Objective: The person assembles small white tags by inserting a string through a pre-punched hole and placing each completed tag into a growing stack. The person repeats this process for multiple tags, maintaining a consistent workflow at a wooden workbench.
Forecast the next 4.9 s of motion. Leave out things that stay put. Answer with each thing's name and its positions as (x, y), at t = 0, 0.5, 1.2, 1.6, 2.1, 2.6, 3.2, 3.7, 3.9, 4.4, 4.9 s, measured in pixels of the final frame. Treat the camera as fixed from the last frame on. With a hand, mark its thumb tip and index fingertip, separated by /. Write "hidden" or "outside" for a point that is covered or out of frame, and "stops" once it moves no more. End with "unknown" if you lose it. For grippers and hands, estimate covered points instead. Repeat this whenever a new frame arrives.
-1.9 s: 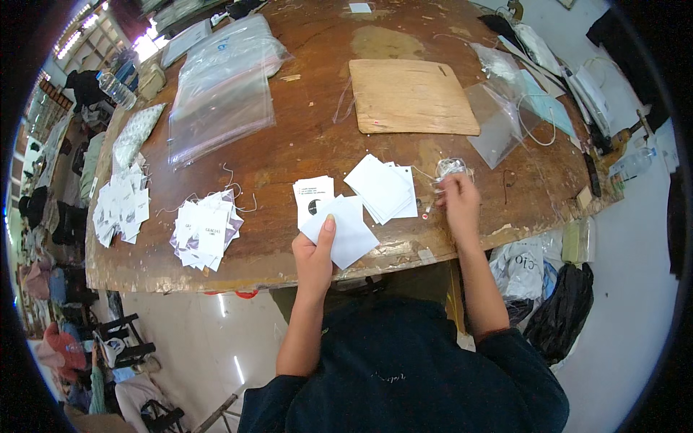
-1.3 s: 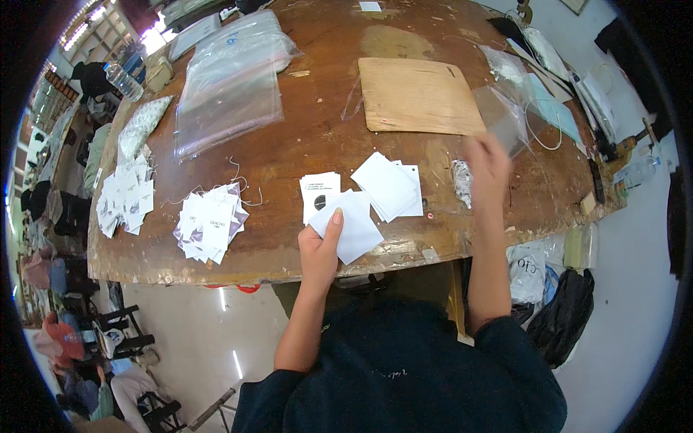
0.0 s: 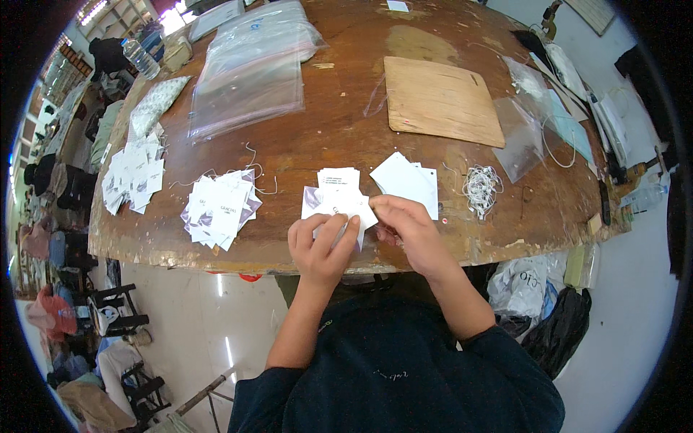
white paper tag set: (338, 210) (215, 199) (220, 212) stops
white paper tag: (398, 178) (398, 178) (393, 177) (395, 178) (397, 177) (392, 193) (352, 216) (353, 216) (352, 216) (357, 219) (361, 219)
tag with black round logo: (339, 180) (339, 194) (328, 218) (330, 217) (332, 215) (337, 212) hidden hidden hidden hidden hidden
thin white string: hidden hidden hidden hidden hidden hidden hidden hidden hidden (466, 174) (533, 166)
left hand: (349, 227)/(357, 218) (234, 212)/(224, 198) (323, 212)/(326, 201) (325, 210)/(328, 199) (326, 209)/(330, 198) (326, 207)/(335, 197) (340, 203)/(350, 195) (344, 203)/(352, 195) (346, 203)/(352, 196) (350, 205)/(354, 200) (356, 207)/(358, 203)
right hand: (368, 210)/(365, 220) (344, 213)/(346, 178) (377, 199)/(394, 165) (394, 197)/(407, 175) (394, 196)/(405, 173) (396, 194)/(403, 178) (361, 238)/(361, 210) (362, 239)/(364, 214) (360, 240)/(362, 214) (463, 174)/(466, 166) (538, 161)/(540, 148)

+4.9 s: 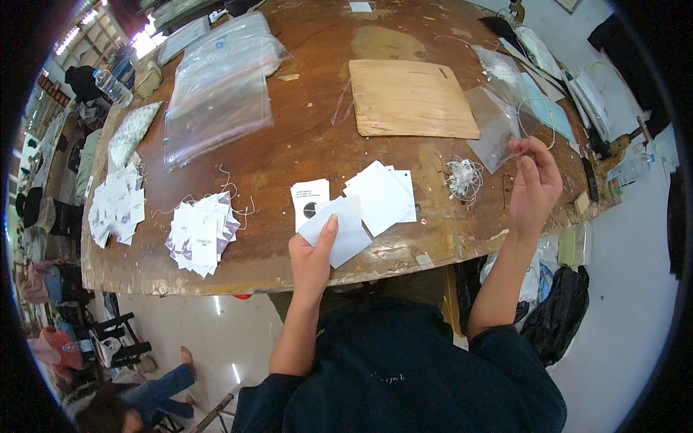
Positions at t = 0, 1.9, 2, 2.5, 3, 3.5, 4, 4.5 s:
white paper tag: (337, 231) (200, 225) (200, 233) stops
white paper tag: (379, 196) (379, 196) (379, 196) (379, 196) (379, 203) (374, 210) (359, 187) (365, 177)
tag with black round logo: (311, 199) (311, 199) (311, 199) (320, 216) (322, 220) (332, 219) (315, 210) (316, 213)
left hand: (331, 219)/(333, 213) (226, 229)/(214, 218) (249, 223)/(231, 212) (325, 205)/(293, 189) (321, 203)/(291, 183) (319, 200)/(316, 191) (300, 200)/(300, 190) (299, 199)/(308, 188)
right hand: (514, 149)/(515, 136) (359, 194)/(370, 179) (367, 218)/(383, 193) (372, 219)/(383, 196) (369, 220)/(378, 197) (367, 222)/(372, 202) (346, 211)/(349, 168) (358, 215)/(355, 165)

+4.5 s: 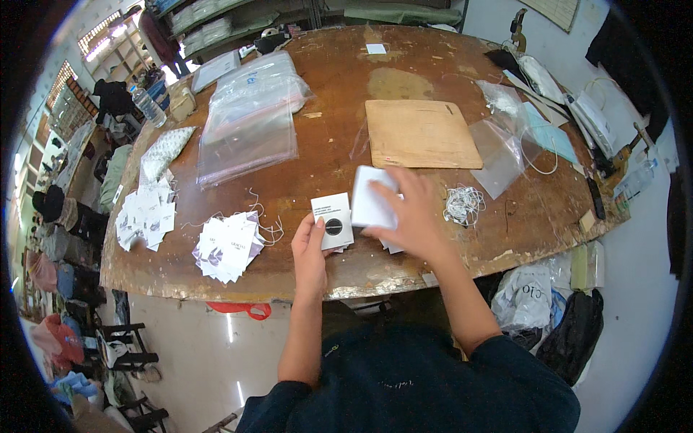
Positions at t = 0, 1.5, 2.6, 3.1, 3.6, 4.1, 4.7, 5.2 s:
white paper tag: (375, 198) (364, 229) (374, 234) (369, 237) (365, 237) (364, 238) (351, 247) (353, 251)
thin white string: hidden hidden hidden hidden hidden hidden (461, 195) (476, 182)
left hand: (319, 220)/(327, 212) (352, 227)/(344, 221) (182, 324)/(55, 256) (360, 236)/(354, 219) (359, 232)/(357, 224) (359, 231)/(358, 225) (347, 241)/(345, 234) (353, 245)/(353, 236)
right hand: (370, 237)/(368, 192) (376, 212)/(369, 209) (384, 222)/(378, 214) (378, 223)/(372, 219) (375, 224)/(367, 220) (373, 225)/(366, 223) (463, 194)/(465, 196) (471, 181)/(467, 187)

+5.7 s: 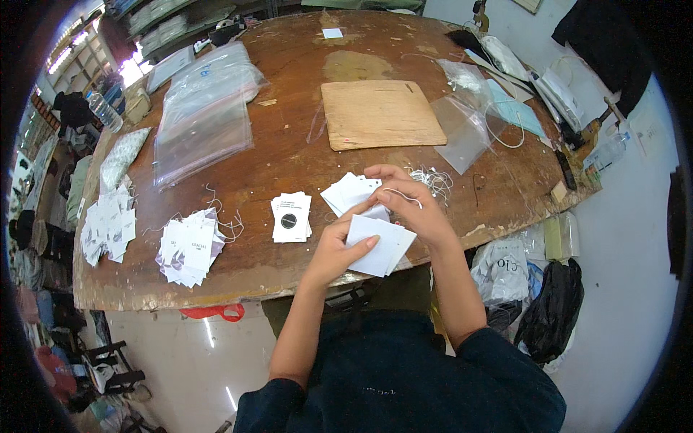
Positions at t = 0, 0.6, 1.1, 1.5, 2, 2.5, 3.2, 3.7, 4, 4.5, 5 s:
white paper tag: (376, 245) (327, 242) (321, 245) (305, 239) (190, 241) (193, 252) stops
white paper tag: (349, 193) (349, 193) (349, 193) (349, 193) (349, 193) (349, 193) (358, 202) (359, 207) (321, 241) (312, 245) (311, 246)
tag with black round logo: (290, 218) (290, 218) (290, 218) (290, 218) (290, 218) (289, 217) (301, 241) (299, 236) (303, 219) hidden hidden
thin white string: (401, 196) (361, 213) hidden hidden hidden hidden hidden hidden hidden hidden hidden
left hand: (375, 238)/(378, 225) (324, 233)/(322, 224) (323, 241)/(320, 234) (320, 256)/(324, 242) (215, 247)/(201, 236) (264, 237)/(258, 228) (295, 237)/(300, 227) (292, 234)/(292, 219) (298, 232)/(303, 215) (308, 229)/(309, 214) (312, 231)/(310, 221)
right hand: (381, 195)/(372, 198) (358, 212)/(354, 209) (339, 225)/(341, 225) (330, 227)/(328, 235) (300, 235)/(300, 205) (297, 244)/(296, 207) (354, 213)/(373, 185) (364, 194)/(375, 181) (332, 219)/(335, 218) (325, 225)/(329, 219) (326, 225)/(331, 221)

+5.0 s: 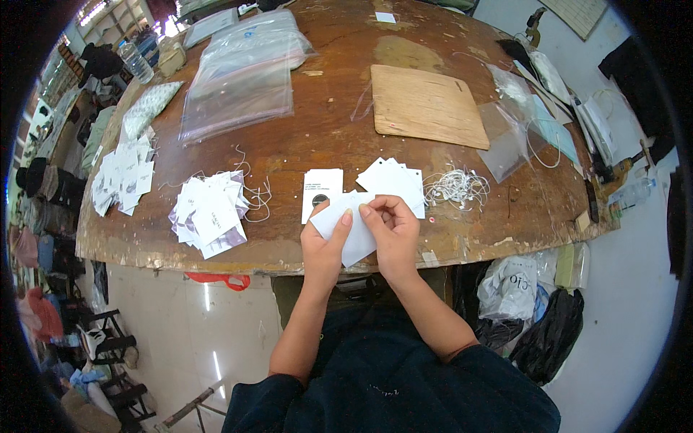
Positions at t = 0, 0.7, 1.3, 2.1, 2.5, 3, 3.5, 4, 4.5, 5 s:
white paper tag: (348, 227) (344, 230) (346, 233) (353, 252) (360, 256) (351, 247) (372, 281) (345, 243) (344, 238) (343, 237)
thin white string: hidden (458, 181) (484, 179) (370, 235) (380, 218) (371, 231) (383, 237) (420, 204) hidden hidden
left hand: (346, 211)/(345, 201) (333, 218)/(322, 206) (336, 223)/(324, 208) (342, 233)/(347, 217) (356, 241)/(357, 212) (347, 231)/(350, 210) (376, 273)/(380, 249) (346, 233)/(342, 214) (344, 230)/(340, 219) (348, 233)/(341, 219)
right hand: (362, 208)/(367, 204) (459, 183)/(462, 182) (485, 177)/(487, 169) (367, 229)/(361, 205) (378, 202)/(377, 191) (365, 230)/(369, 201) (375, 227)/(375, 221) (437, 196)/(438, 210) (366, 219)/(365, 219) (363, 221)/(362, 219)

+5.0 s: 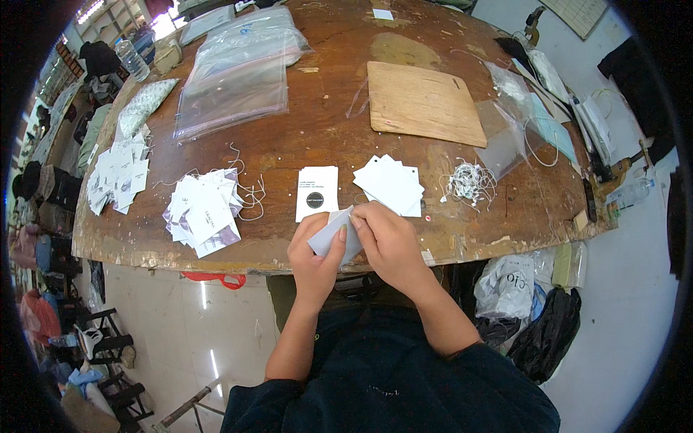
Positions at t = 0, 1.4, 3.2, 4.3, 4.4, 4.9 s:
white paper tag: (337, 236) (295, 229) (205, 208) stops
left hand: (342, 231)/(336, 218) (299, 226)/(288, 213) (234, 215)/(222, 201) (327, 208)/(295, 180) stops
right hand: (357, 220)/(356, 218) (364, 237)/(358, 227) (382, 191)/(395, 177) (379, 203)/(397, 183) stops

